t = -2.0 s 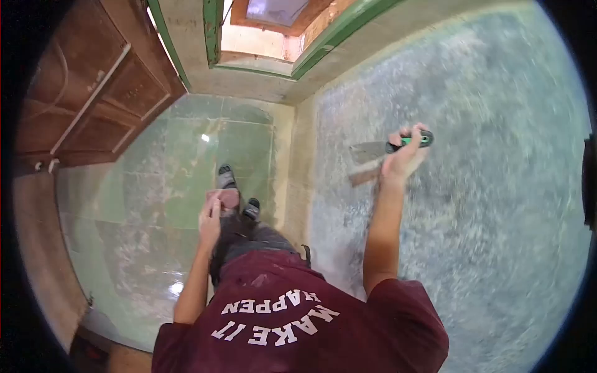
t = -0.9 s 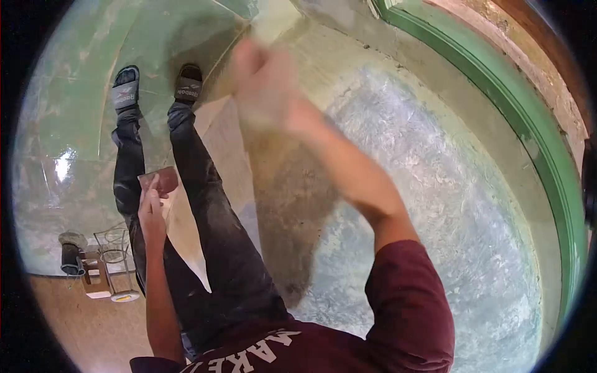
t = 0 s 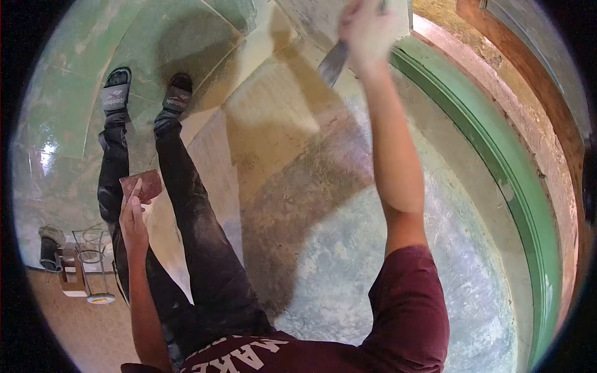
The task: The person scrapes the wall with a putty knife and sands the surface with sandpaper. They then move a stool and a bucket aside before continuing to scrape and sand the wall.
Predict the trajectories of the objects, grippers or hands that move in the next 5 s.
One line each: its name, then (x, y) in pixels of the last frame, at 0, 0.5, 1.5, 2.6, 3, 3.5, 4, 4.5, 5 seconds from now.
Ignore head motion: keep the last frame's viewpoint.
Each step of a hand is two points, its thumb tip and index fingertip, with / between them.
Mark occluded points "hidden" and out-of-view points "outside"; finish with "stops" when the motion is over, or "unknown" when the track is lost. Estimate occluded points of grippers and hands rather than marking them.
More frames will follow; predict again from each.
putty knife with green and black handle: (341, 51) (207, 190) (244, 152) (283, 103) (245, 125) (282, 111) (272, 127) (200, 184) (272, 129)
reddish-brown sandpaper: (142, 186) (146, 186) (140, 170) (152, 167) (146, 165) (151, 169) (144, 173) (144, 169) (155, 175)
left hand: (135, 198)/(140, 183) (138, 195)/(144, 182) (130, 181)/(136, 168) (143, 178)/(150, 165) (139, 174)/(145, 162) (143, 178)/(149, 165) (137, 175)/(143, 163) (137, 177)/(143, 166) (147, 183)/(153, 173)
right hand: outside/(351, 8) (206, 175)/(200, 170) (248, 138)/(244, 122) (270, 117)/(266, 104) (260, 125)/(257, 114) (268, 123)/(265, 118) (255, 137)/(253, 131) (200, 180)/(193, 169) (258, 145)/(252, 138)

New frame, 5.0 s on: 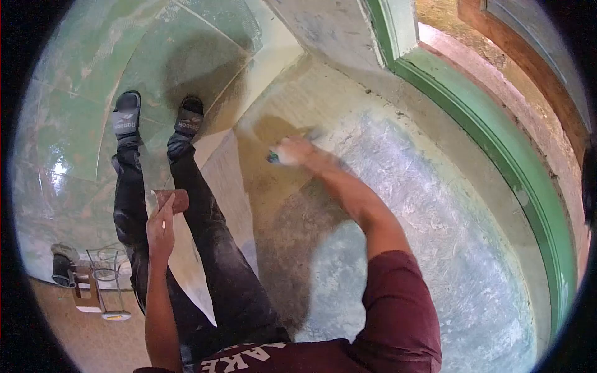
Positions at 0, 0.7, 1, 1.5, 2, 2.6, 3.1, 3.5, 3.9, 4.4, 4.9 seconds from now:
putty knife with green and black handle: (287, 150) (257, 170) (211, 222) (235, 223) (255, 203) (282, 181) (256, 199) (305, 164) (197, 208) (215, 200) (223, 208)
reddish-brown sandpaper: (173, 200) (167, 198) (158, 202) (175, 204) (163, 207) (126, 205) (133, 224) (168, 243) (139, 242) (141, 242) (158, 205)
left hand: (165, 209)/(170, 198) (163, 205)/(167, 194) (153, 209)/(158, 198) (168, 210)/(172, 197) (157, 214)/(161, 201) (116, 212)/(124, 200) (125, 231)/(131, 215) (162, 250)/(166, 239) (136, 249)/(139, 238) (137, 248)/(141, 236) (152, 211)/(158, 200)
right hand: (275, 167)/(268, 161) (235, 190)/(230, 181) (213, 225)/(209, 212) (231, 218)/(221, 202) (244, 212)/(239, 201) (249, 206)/(252, 204) (240, 213)/(243, 208) (311, 135)/(308, 149) (189, 203)/(190, 213) (209, 190)/(215, 198) (221, 193)/(226, 201)

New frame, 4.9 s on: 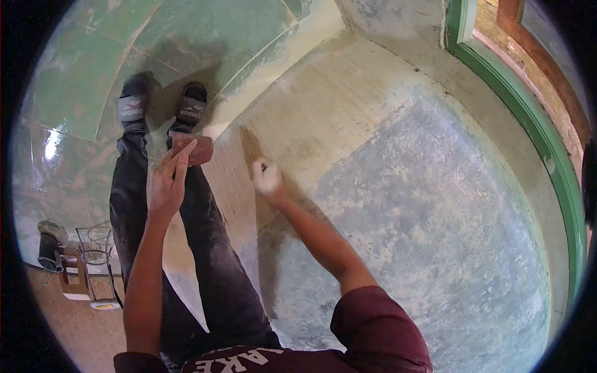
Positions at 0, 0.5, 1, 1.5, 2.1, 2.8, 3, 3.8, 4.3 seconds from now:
putty knife with green and black handle: (264, 168) (252, 172) (265, 176) (310, 171) (368, 131) (311, 173) (351, 137) (299, 140) (291, 125)
reddish-brown sandpaper: (192, 149) (197, 158) (200, 154) (200, 152) (194, 153) (202, 138) (204, 138) (202, 132) (201, 123)
left hand: (184, 155)/(192, 144) (197, 159)/(202, 151) (200, 156)/(204, 148) (202, 156)/(207, 146) (192, 156)/(199, 146) (197, 142)/(205, 133) (202, 141)/(210, 133) (196, 132)/(204, 125) (194, 126)/(204, 119)
right hand: (266, 149)/(268, 161) (255, 156)/(258, 167) (270, 159)/(269, 168) (308, 149)/(300, 160) (421, 103)/(391, 116) (333, 129)/(325, 146) (367, 103)/(358, 116) (296, 125)/(289, 134) (298, 100)/(287, 117)

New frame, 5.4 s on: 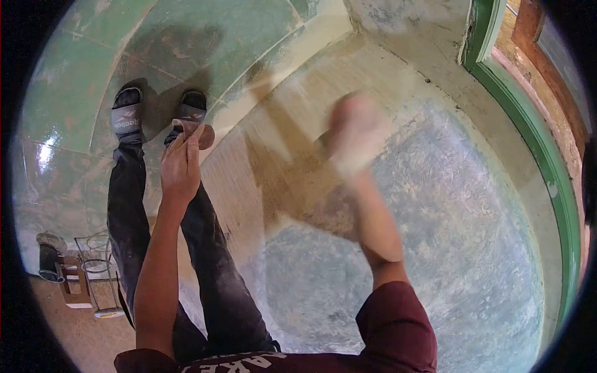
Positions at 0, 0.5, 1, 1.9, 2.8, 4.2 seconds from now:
putty knife with green and black handle: (336, 135) (269, 166) (215, 221) (339, 156) (219, 207) (321, 183)
reddish-brown sandpaper: (197, 134) (187, 126) (184, 136) (174, 167) (183, 169) (181, 171)
left hand: (191, 137)/(200, 127) (181, 129)/(191, 116) (177, 138)/(188, 126) (168, 173)/(177, 159) (179, 176)/(186, 160) (177, 174)/(186, 161)
right hand: (332, 114)/(328, 126) (260, 157)/(257, 159) (211, 212)/(214, 212) (352, 139)/(330, 150) (208, 200)/(215, 200) (315, 165)/(312, 172)

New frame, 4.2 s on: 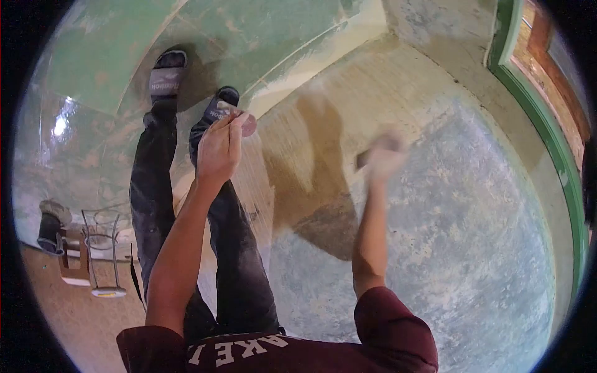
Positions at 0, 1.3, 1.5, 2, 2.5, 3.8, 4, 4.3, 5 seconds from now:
putty knife with green and black handle: (370, 155) (431, 127) (311, 174) (301, 171) (282, 195) (398, 164) (270, 220) (388, 167) (270, 221)
reddish-brown sandpaper: (240, 121) (252, 121) (245, 114) (241, 112) (235, 116) (236, 134) (229, 129) (229, 133) (230, 124)
left hand: (237, 121)/(245, 114) (246, 119)/(254, 116) (238, 116)/(247, 110) (231, 110)/(240, 105) (227, 114)/(236, 109) (231, 132)/(241, 126) (222, 131)/(231, 122) (222, 132)/(232, 125) (223, 123)/(233, 118)
right hand: (367, 137)/(362, 144) (447, 109)/(433, 115) (310, 163)/(313, 165) (298, 159)/(298, 158) (283, 182)/(286, 181) (404, 142)/(393, 150) (272, 211)/(274, 210) (363, 154)/(358, 158) (260, 220)/(262, 217)

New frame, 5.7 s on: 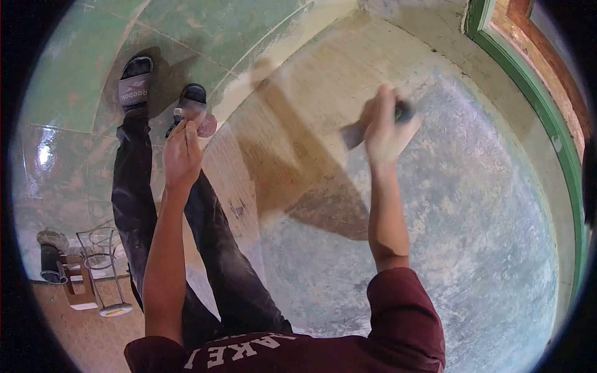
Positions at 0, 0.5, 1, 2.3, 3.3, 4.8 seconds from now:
putty knife with green and black handle: (368, 128) (388, 114) (383, 117) (287, 188) (265, 229) (260, 220)
reddish-brown sandpaper: (201, 123) (199, 111) (200, 102) (203, 125) (173, 195) (175, 189)
left hand: (191, 122)/(201, 114) (190, 110)/(200, 105) (190, 102)/(200, 97) (195, 127)/(207, 121) (163, 200)/(172, 190) (165, 193)/(175, 181)
right hand: (330, 119)/(330, 128) (384, 89)/(375, 101) (378, 100)/(371, 105) (276, 179)/(277, 180) (249, 220)/(249, 221) (244, 214)/(242, 214)

